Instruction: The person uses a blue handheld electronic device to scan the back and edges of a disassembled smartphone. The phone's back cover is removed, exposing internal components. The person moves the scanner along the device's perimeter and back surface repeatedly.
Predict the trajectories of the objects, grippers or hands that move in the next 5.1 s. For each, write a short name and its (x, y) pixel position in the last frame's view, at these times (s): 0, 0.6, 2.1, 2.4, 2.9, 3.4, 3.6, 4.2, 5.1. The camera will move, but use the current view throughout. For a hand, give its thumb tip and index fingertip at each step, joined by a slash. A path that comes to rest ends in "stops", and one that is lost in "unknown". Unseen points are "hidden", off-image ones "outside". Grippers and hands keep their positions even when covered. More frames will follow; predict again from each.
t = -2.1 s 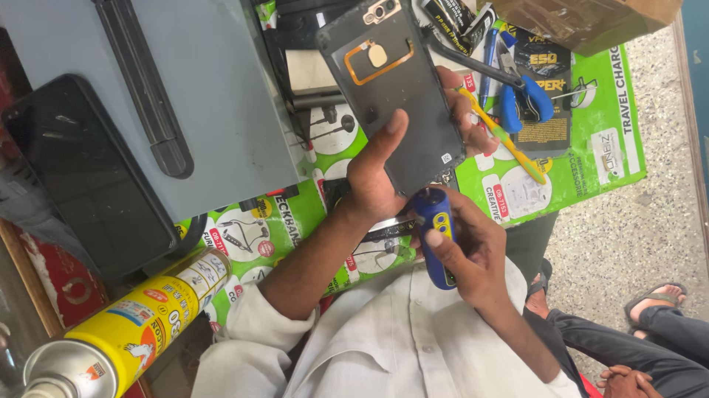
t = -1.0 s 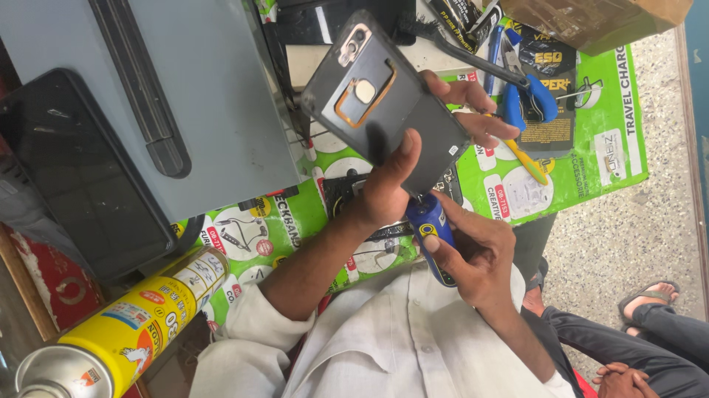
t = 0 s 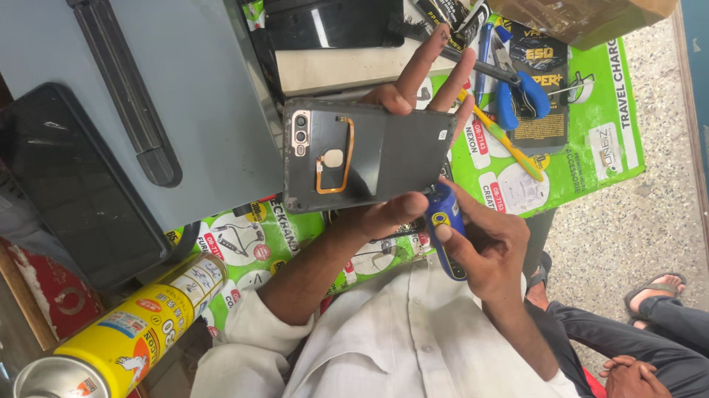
dark gray phone back cover: (368, 155) (402, 229) (386, 240) (384, 246) (385, 251) (385, 256) (383, 254) (378, 246) (371, 249)
left hand: (421, 204)/(414, 125) (443, 274)/(444, 174) (429, 280)/(418, 188) (430, 287)/(414, 196) (437, 292)/(419, 201) (440, 296)/(420, 209) (437, 295)/(418, 202) (428, 291)/(406, 195) (414, 290)/(397, 196)
right hand: (439, 232)/(446, 186) (434, 244)/(436, 193) (442, 244)/(437, 194) (444, 246)/(435, 195) (451, 254)/(434, 204) (447, 250)/(433, 202) (448, 244)/(436, 197) (446, 244)/(433, 197) (446, 241)/(440, 191)

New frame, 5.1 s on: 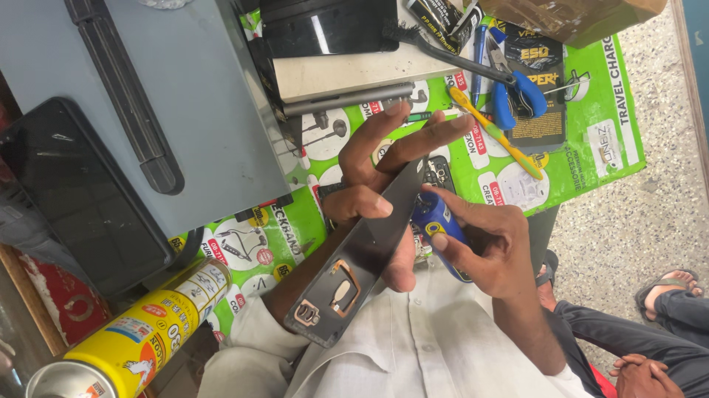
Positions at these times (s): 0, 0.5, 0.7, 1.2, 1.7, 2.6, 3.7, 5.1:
dark gray phone back cover: (358, 252) (354, 247) (355, 239) (348, 223) (345, 227) (352, 229) (340, 216) (331, 184)
blue handheld electronic tool: (442, 234) (441, 238) (440, 238) (440, 235) (438, 238) (440, 237) (438, 235) (429, 222)
left hand: (402, 291)/(381, 199) (395, 288)/(377, 193) (394, 283)/(380, 189) (384, 263)/(383, 168) (383, 266)/(378, 173) (392, 269)/(384, 177) (373, 237)/(372, 157) (345, 189)/(361, 118)
right hand: (441, 242)/(433, 193) (440, 248)/(428, 200) (440, 247)/(430, 200) (438, 244)/(431, 197) (435, 246)/(430, 195) (434, 244)/(431, 195) (431, 239)/(431, 191) (419, 216)/(420, 174)

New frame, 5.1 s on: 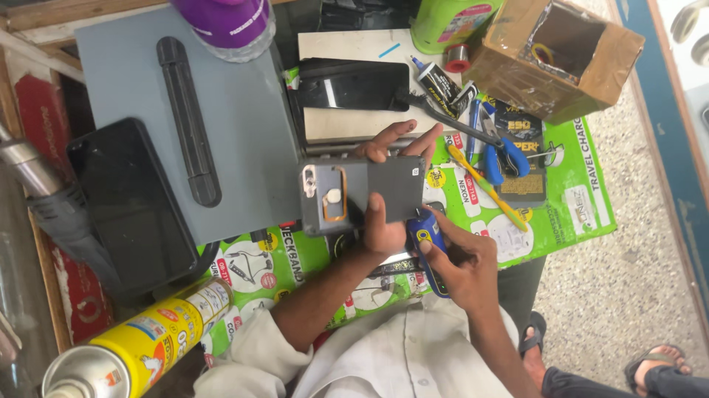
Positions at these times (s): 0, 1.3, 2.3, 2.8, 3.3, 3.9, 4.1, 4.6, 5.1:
dark gray phone back cover: (362, 195) (386, 149) (381, 152) (397, 150) (395, 150) stops
left hand: (375, 197)/(391, 150) (358, 139)/(441, 144) (354, 146)/(418, 160) (376, 158)/(435, 166) (373, 152)/(435, 170) (359, 133)/(427, 168) (361, 134)/(429, 168) (355, 129)/(427, 166) (356, 129)/(427, 166)
right hand: (423, 245)/(427, 211) (414, 257)/(419, 223) (414, 258)/(420, 223) (413, 258)/(419, 224) (415, 257)/(421, 223) (412, 259)/(422, 223) (412, 259)/(422, 223) (417, 257)/(428, 221) (419, 257)/(429, 220)

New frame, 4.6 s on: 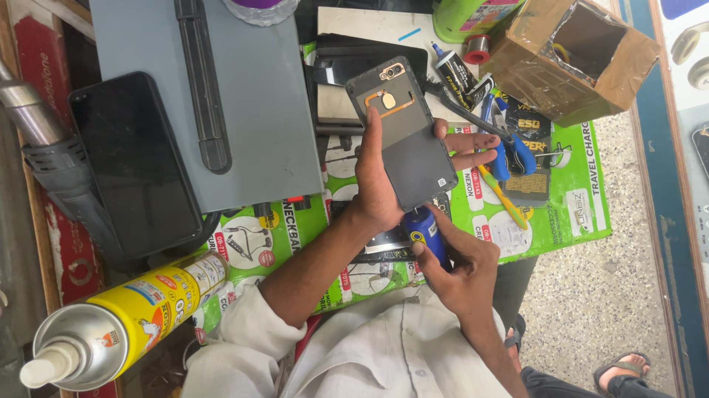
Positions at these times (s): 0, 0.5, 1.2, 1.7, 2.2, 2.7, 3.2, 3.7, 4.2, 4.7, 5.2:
dark gray phone back cover: (401, 133) (400, 132) (405, 130) (404, 130) (405, 132) (409, 132) (410, 132) (411, 131) (416, 137) (399, 144) (399, 140)
blue handheld electronic tool: (427, 245) (428, 243) (431, 242) (443, 244) (447, 243) (443, 244) (437, 245) (435, 244) (443, 256) stops
left hand: (364, 107)/(438, 149) (365, 107)/(438, 149) (375, 111)/(442, 156) (379, 110)/(437, 153) (384, 111)/(441, 159) (386, 114)/(444, 156) (383, 112)/(448, 155) (390, 115)/(456, 150) (388, 118)/(449, 149) (359, 118)/(432, 137) (362, 120)/(437, 147)
right hand: (419, 246)/(431, 209) (421, 246)/(432, 208) (422, 244)/(435, 209) (435, 238)/(447, 204) (440, 239)/(450, 205) (435, 242)/(447, 205) (430, 245)/(440, 207) (429, 245)/(438, 207) (436, 259)/(446, 220) (438, 263)/(444, 220) (433, 260)/(444, 216)

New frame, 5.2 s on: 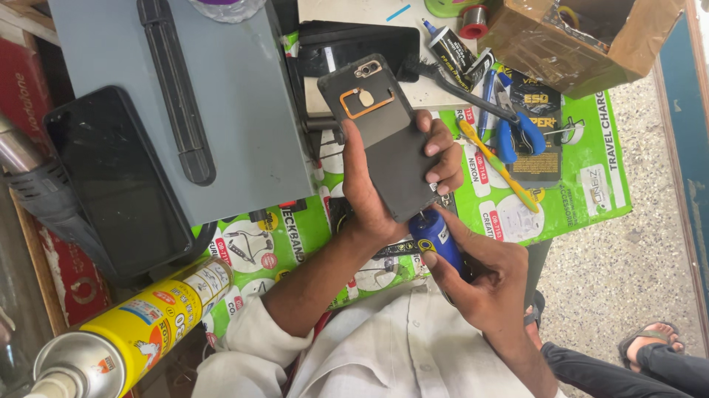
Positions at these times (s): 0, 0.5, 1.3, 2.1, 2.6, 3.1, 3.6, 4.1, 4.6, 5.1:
left hand: (338, 119)/(422, 141) (342, 134)/(429, 145) (342, 141)/(428, 143) (345, 145)/(430, 142) (342, 141)/(434, 152) stops

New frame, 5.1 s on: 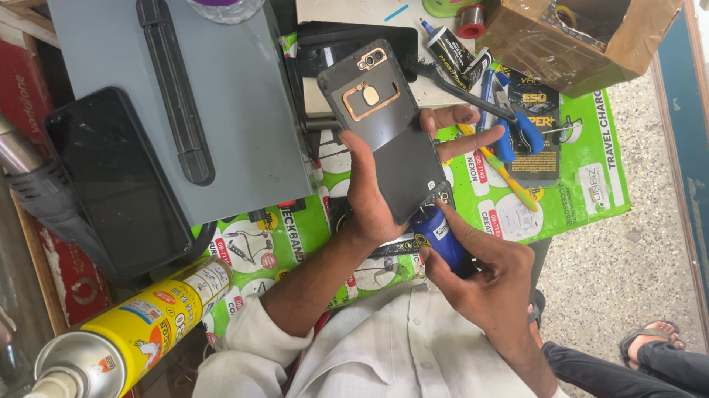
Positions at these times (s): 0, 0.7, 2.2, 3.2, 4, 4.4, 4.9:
dark gray phone back cover: (382, 130) (383, 131) (380, 118) (343, 70) (333, 83) (333, 83) (359, 88)
blue handheld electronic tool: (441, 242) (437, 244) (432, 218) (421, 160) (421, 154) (425, 173) (436, 181)
left hand: (340, 138)/(431, 148) (339, 136)/(431, 145) (335, 122)/(418, 135) (313, 71)/(386, 50) (312, 92)/(376, 74) (307, 87)/(381, 63) (329, 86)/(406, 61)
right hand: (427, 253)/(440, 205) (426, 256)/(440, 206) (422, 228)/(432, 185) (414, 161)/(413, 128) (414, 163)/(413, 127) (418, 172)/(413, 140) (424, 172)/(422, 143)

